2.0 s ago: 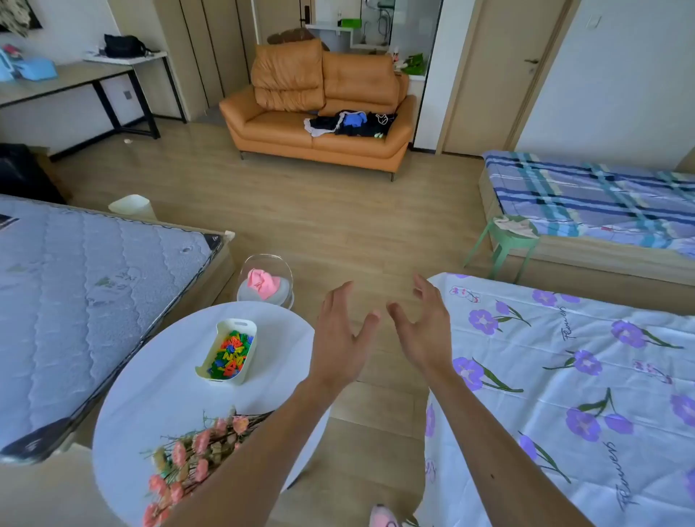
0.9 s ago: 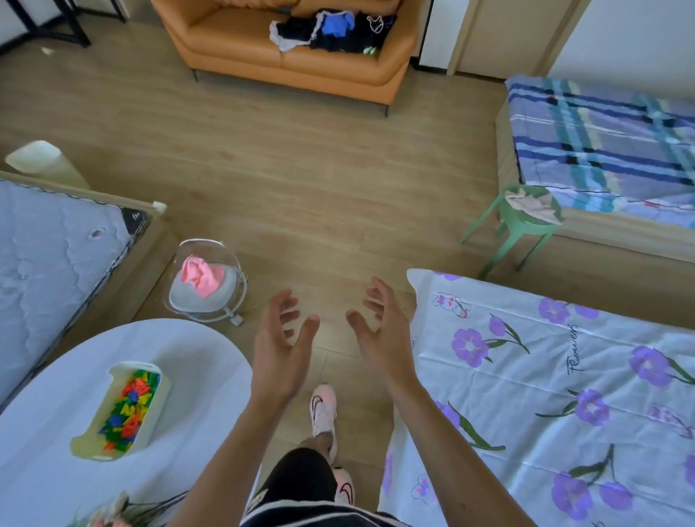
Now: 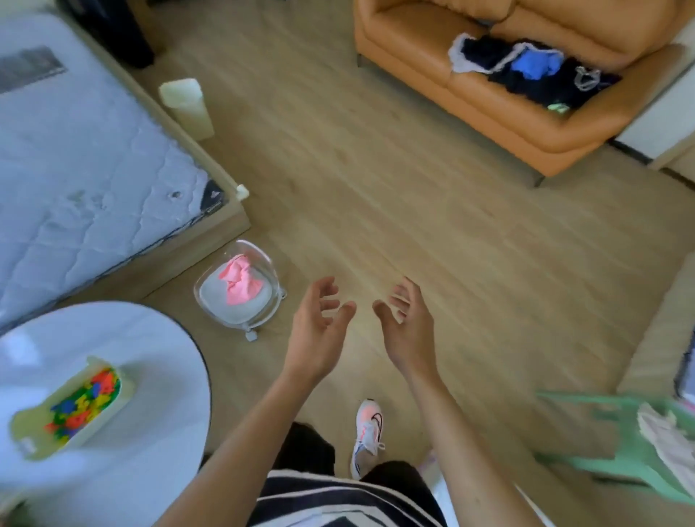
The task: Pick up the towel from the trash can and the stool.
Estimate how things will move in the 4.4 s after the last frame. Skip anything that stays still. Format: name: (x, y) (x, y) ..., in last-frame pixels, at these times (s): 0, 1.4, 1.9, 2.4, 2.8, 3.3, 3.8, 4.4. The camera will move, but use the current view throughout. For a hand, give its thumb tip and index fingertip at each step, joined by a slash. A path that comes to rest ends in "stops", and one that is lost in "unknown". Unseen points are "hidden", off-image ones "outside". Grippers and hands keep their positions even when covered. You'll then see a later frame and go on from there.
pink towel: (240, 279) (242, 271) (248, 268) (322, 262) (477, 287) (694, 334) outside outside
left hand: (350, 299)/(336, 277) (262, 283)/(258, 280) (252, 273)/(251, 272) (315, 254)/(317, 244) (477, 265)/(493, 256) outside outside outside
right hand: (376, 301)/(397, 277) (278, 268)/(285, 259) (284, 269)/(292, 259) (347, 249)/(360, 237) (520, 286)/(539, 273) outside outside outside

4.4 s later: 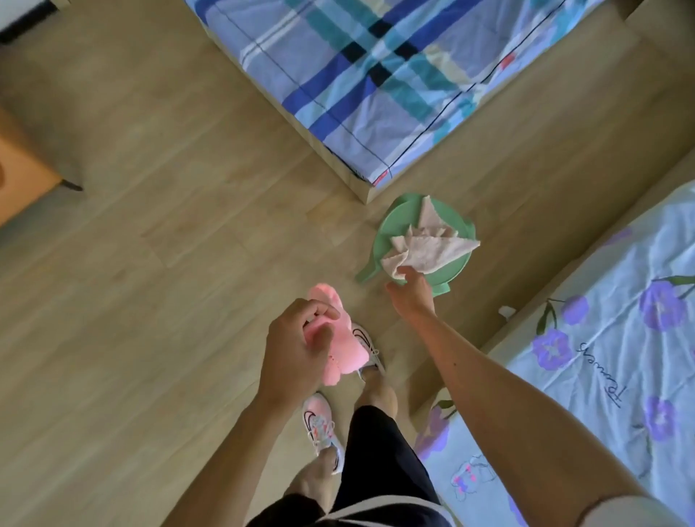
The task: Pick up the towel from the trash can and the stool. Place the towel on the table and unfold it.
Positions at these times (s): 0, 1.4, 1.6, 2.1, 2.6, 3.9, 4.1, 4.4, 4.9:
pink towel: (337, 337) (152, 235) outside outside outside hidden hidden hidden hidden
beige towel: (426, 246) (262, 220) (143, 217) outside outside outside outside outside hidden
left hand: (321, 328)/(336, 318) (131, 242)/(125, 212) outside outside outside unknown
right hand: (389, 284)/(395, 269) (233, 208)/(214, 201) outside outside outside unknown

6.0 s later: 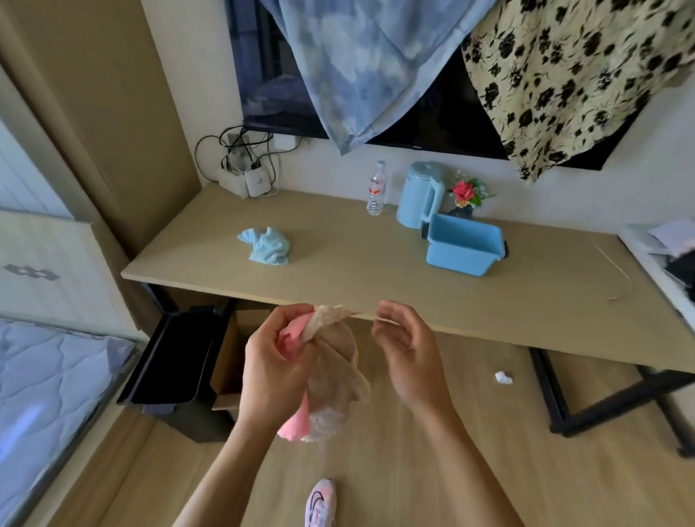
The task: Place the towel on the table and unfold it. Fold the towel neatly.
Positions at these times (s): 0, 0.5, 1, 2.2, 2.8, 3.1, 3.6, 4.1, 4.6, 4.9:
pink towel: (292, 346) (304, 282) (304, 248) (294, 240) stops
beige towel: (335, 369) (327, 243) (324, 211) (376, 175) (384, 184) (371, 243) (368, 263) (364, 272) stops
left hand: (312, 345)/(319, 314) (312, 223)/(326, 206) (306, 200)/(310, 196) (360, 176)/(352, 164) (349, 184)/(349, 179) (337, 260)/(337, 257) stops
right hand: (375, 326)/(378, 305) (372, 219)/(373, 209) (355, 199)/(355, 192) (403, 153)/(405, 150) (423, 192)/(429, 185) (410, 272)/(413, 262) (406, 271)/(409, 266) (391, 277)/(390, 274) (399, 265)/(400, 264) (399, 264)/(400, 263)

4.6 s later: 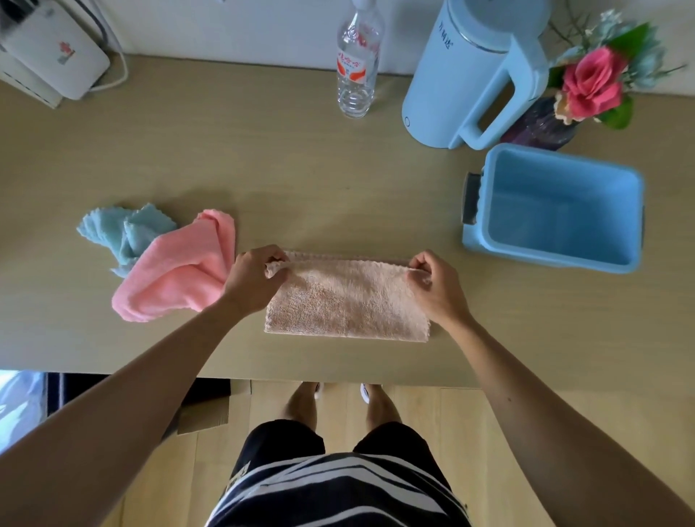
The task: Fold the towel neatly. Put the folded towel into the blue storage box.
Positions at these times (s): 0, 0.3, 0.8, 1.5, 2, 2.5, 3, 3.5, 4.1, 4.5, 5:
beige towel: (347, 298) (347, 295) (351, 293) (365, 277) (375, 286) (375, 290) (375, 286) (379, 285) (383, 299) (434, 268) (610, 206)
left hand: (287, 270)/(288, 266) (284, 265)/(286, 259) (340, 319)/(334, 297) (316, 336)/(342, 320) (349, 321)/(341, 320) (347, 293)/(346, 283) (349, 303)/(342, 251) (365, 310)/(368, 266) (379, 288)/(369, 284) (437, 272)/(432, 253) (576, 205)/(605, 158)
right hand: (411, 274)/(412, 276) (409, 264)/(412, 264) (390, 319)/(396, 298) (400, 354)/(377, 330) (378, 318)/(386, 326) (400, 277)/(409, 292) (400, 275)/(413, 269) (378, 307)/(392, 296) (406, 319)/(426, 300) (462, 291)/(496, 259) (660, 228)/(639, 206)

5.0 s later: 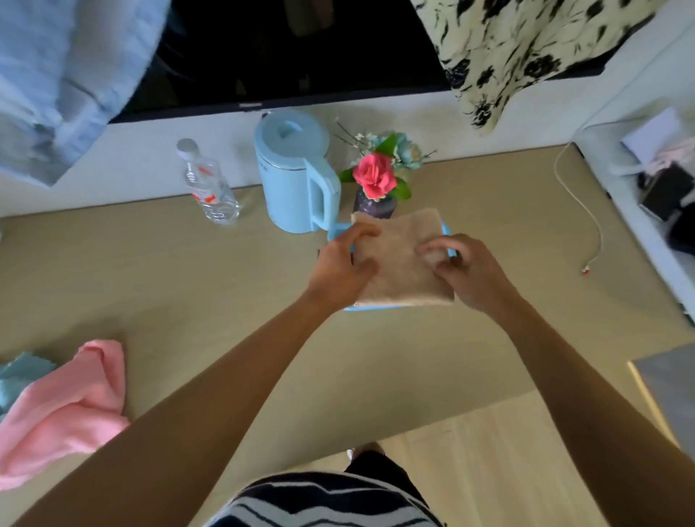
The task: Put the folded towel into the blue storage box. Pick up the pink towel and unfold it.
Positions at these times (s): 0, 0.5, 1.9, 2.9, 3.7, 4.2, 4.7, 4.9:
pink towel: (65, 413) (65, 413) (65, 413) (65, 413) (89, 392) (116, 353) (167, 335) (187, 313)
beige towel: (400, 259) (399, 267) (393, 274) stops
left hand: (373, 265)/(379, 229) (395, 286)/(386, 251) (387, 268)/(373, 247) (85, 413)/(75, 406) (19, 408)/outside (47, 403)/(26, 340) outside/(32, 312) (22, 299)/(46, 308)
right hand: (439, 265)/(420, 254) (429, 270)/(416, 237) (396, 255)/(401, 236) (139, 367)/(137, 354) (50, 481)/(50, 402) (72, 375)/(100, 373) (144, 273)/(170, 289) (189, 256)/(191, 256)

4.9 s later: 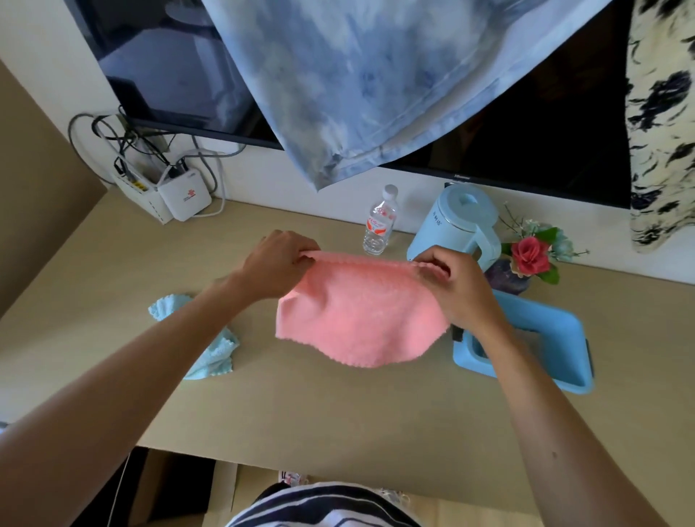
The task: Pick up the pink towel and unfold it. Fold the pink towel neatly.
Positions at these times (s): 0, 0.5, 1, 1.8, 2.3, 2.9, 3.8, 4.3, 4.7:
pink towel: (364, 310) (359, 301) (343, 385) (343, 376) (344, 380) (350, 373) (347, 372) stops
left hand: (305, 257)/(308, 269) (293, 299)/(306, 297) (286, 391)/(291, 390) (303, 345)/(292, 326) (281, 371)/(280, 348) (309, 373)/(331, 344) (335, 428)/(340, 400) (327, 372)/(321, 386) (326, 373)/(315, 348)
right hand: (414, 268)/(412, 269) (416, 333)/(421, 324) (397, 416)/(388, 407) (399, 358)/(405, 348) (409, 369)/(422, 346) (382, 413)/(385, 386) (365, 403)/(368, 419) (369, 367)/(377, 376) (373, 356)/(376, 362)

